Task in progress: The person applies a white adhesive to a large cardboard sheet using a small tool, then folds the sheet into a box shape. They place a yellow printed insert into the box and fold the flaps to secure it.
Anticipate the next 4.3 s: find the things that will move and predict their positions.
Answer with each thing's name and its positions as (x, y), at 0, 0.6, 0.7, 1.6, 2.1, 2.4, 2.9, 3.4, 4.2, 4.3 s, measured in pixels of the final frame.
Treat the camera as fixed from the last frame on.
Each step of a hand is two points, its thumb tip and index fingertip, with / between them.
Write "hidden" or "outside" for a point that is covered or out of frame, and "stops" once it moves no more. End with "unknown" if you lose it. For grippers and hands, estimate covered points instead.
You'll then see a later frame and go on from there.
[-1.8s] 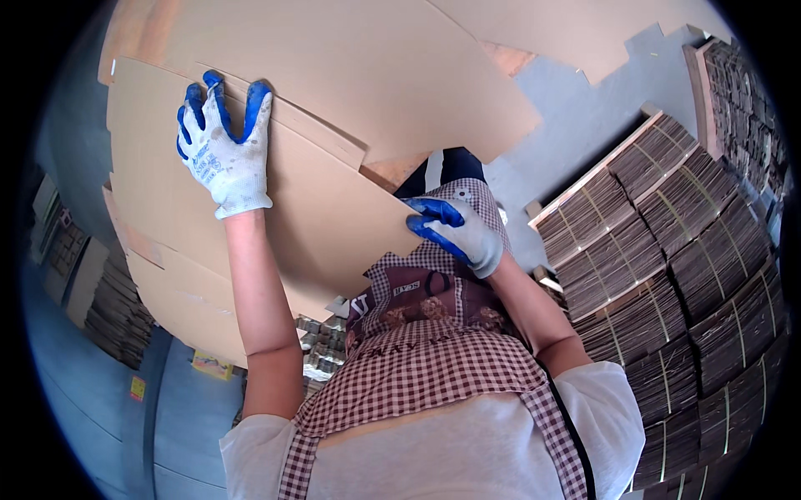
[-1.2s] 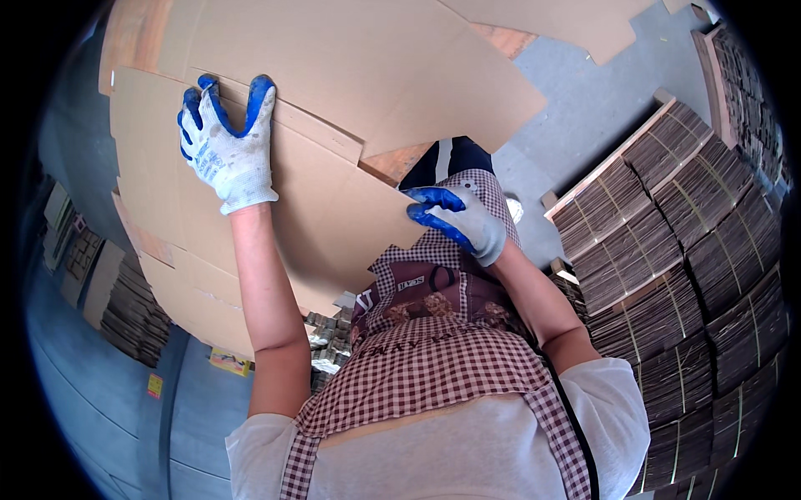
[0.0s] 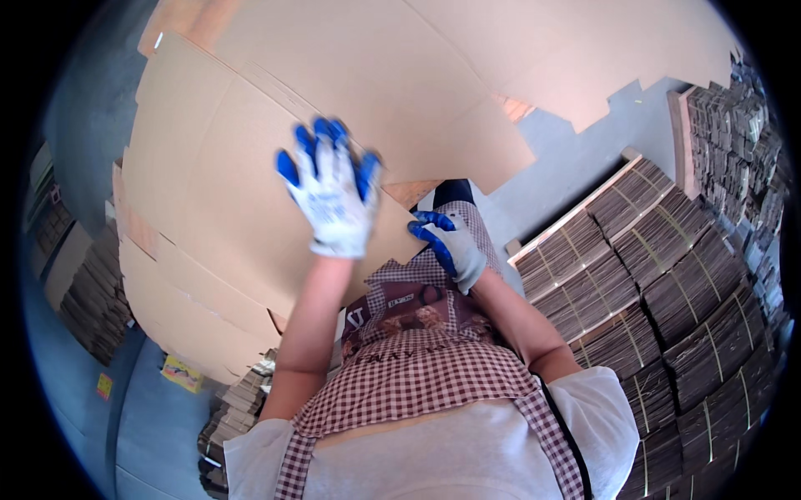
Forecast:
cardboard box blank with narrow yellow panel: (238, 181) (216, 171) (207, 171) (244, 148) (243, 217) (274, 205) (266, 217) (255, 209) (261, 178) (262, 178)
cardboard box blank with yellow illustrated panel: (425, 75) (425, 75) outside outside (346, 15) (343, 7) (345, 0) (369, 20) (401, 43) (403, 44)
left hand: (366, 158)/(333, 123) (375, 177)/(352, 141) (367, 174)/(341, 141) (445, 132)/(426, 104) (356, 249)/(327, 232) (305, 325)/(304, 329) (280, 341)/(279, 312) (299, 218)/(269, 196) (322, 182)/(294, 156) (322, 181)/(295, 156)
right hand: (412, 227)/(408, 219) (599, 102)/(598, 91) (601, 88)/(594, 79) (581, 164)/(564, 102) (391, 49)/outside (327, 54)/(297, 13) (333, 39)/outside (324, 48)/(298, 3) (317, 56)/(289, 5) (317, 56)/(290, 5)

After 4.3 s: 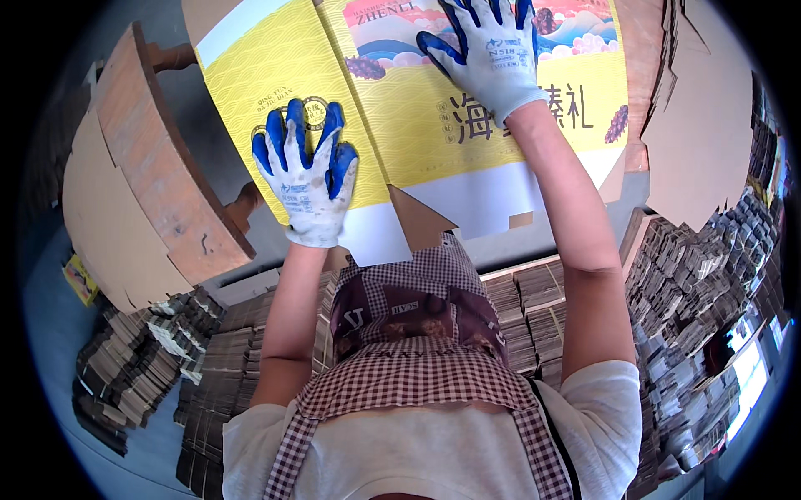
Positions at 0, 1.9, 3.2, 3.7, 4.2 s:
cardboard box blank with narrow yellow panel: (292, 112) (284, 95) (290, 88) (302, 99) (298, 114)
cardboard box blank with yellow illustrated panel: (488, 75) (485, 53) (477, 68) (484, 69) (470, 89)
left hand: (348, 151)/(341, 112) outside outside outside outside
right hand: (431, 38)/outside outside unknown

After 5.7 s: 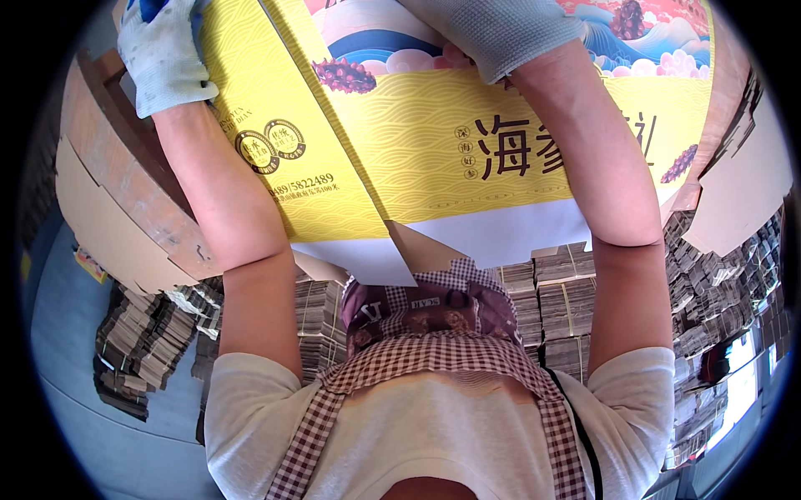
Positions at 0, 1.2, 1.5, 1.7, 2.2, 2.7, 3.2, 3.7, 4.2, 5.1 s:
cardboard box blank with narrow yellow panel: (269, 125) (272, 120) (273, 119) (268, 122) (236, 121) (229, 123) (220, 123) (194, 130) (214, 126) (249, 138)
cardboard box blank with yellow illustrated panel: (501, 94) (504, 92) (501, 90) (506, 71) (508, 21) (510, 19) (513, 20) (516, 21) (516, 21) (462, 331)

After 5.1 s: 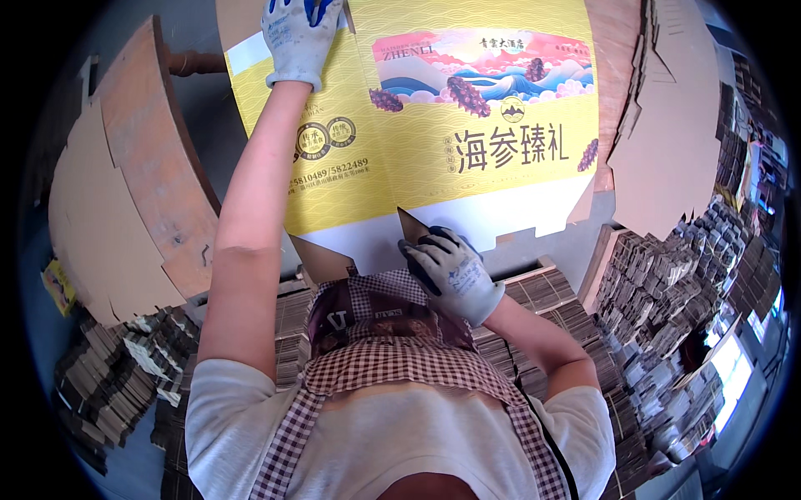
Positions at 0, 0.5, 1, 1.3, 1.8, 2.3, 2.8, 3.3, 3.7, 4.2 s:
cardboard box blank with narrow yellow panel: (319, 125) (323, 103) (311, 105) (311, 111) (317, 124) (296, 163) stops
cardboard box blank with yellow illustrated panel: (482, 87) (525, 79) outside stops
brown die-cut cardboard sheet with glue strip: (670, 125) (670, 125) (674, 121) (673, 131) (680, 137) (633, 74) (600, 77) (564, 73) (581, 85) (594, 97)
brown die-cut cardboard sheet: (100, 231) (100, 231) (100, 231) (100, 231) (100, 231) (100, 231) (107, 242) (79, 255) (98, 244) (143, 232)
left hand: outside (393, 143)/(381, 102) (364, 153)/(356, 109) (363, 150)/(358, 107) (379, 134)/(372, 100) (194, 245)/(202, 262) (198, 283)/(199, 279) (200, 307)/(184, 294) (183, 271)/(194, 259) (259, 297)/(263, 285)
right hand: (418, 275)/(407, 246) (444, 221)/(456, 188) (609, 197)/(594, 196) (609, 222)/(605, 217) (614, 263)/(614, 248) (701, 182)/(702, 168) (631, 152)/(642, 147) (533, 143)/(557, 125) (562, 159)/(584, 140) (556, 163)/(580, 142)

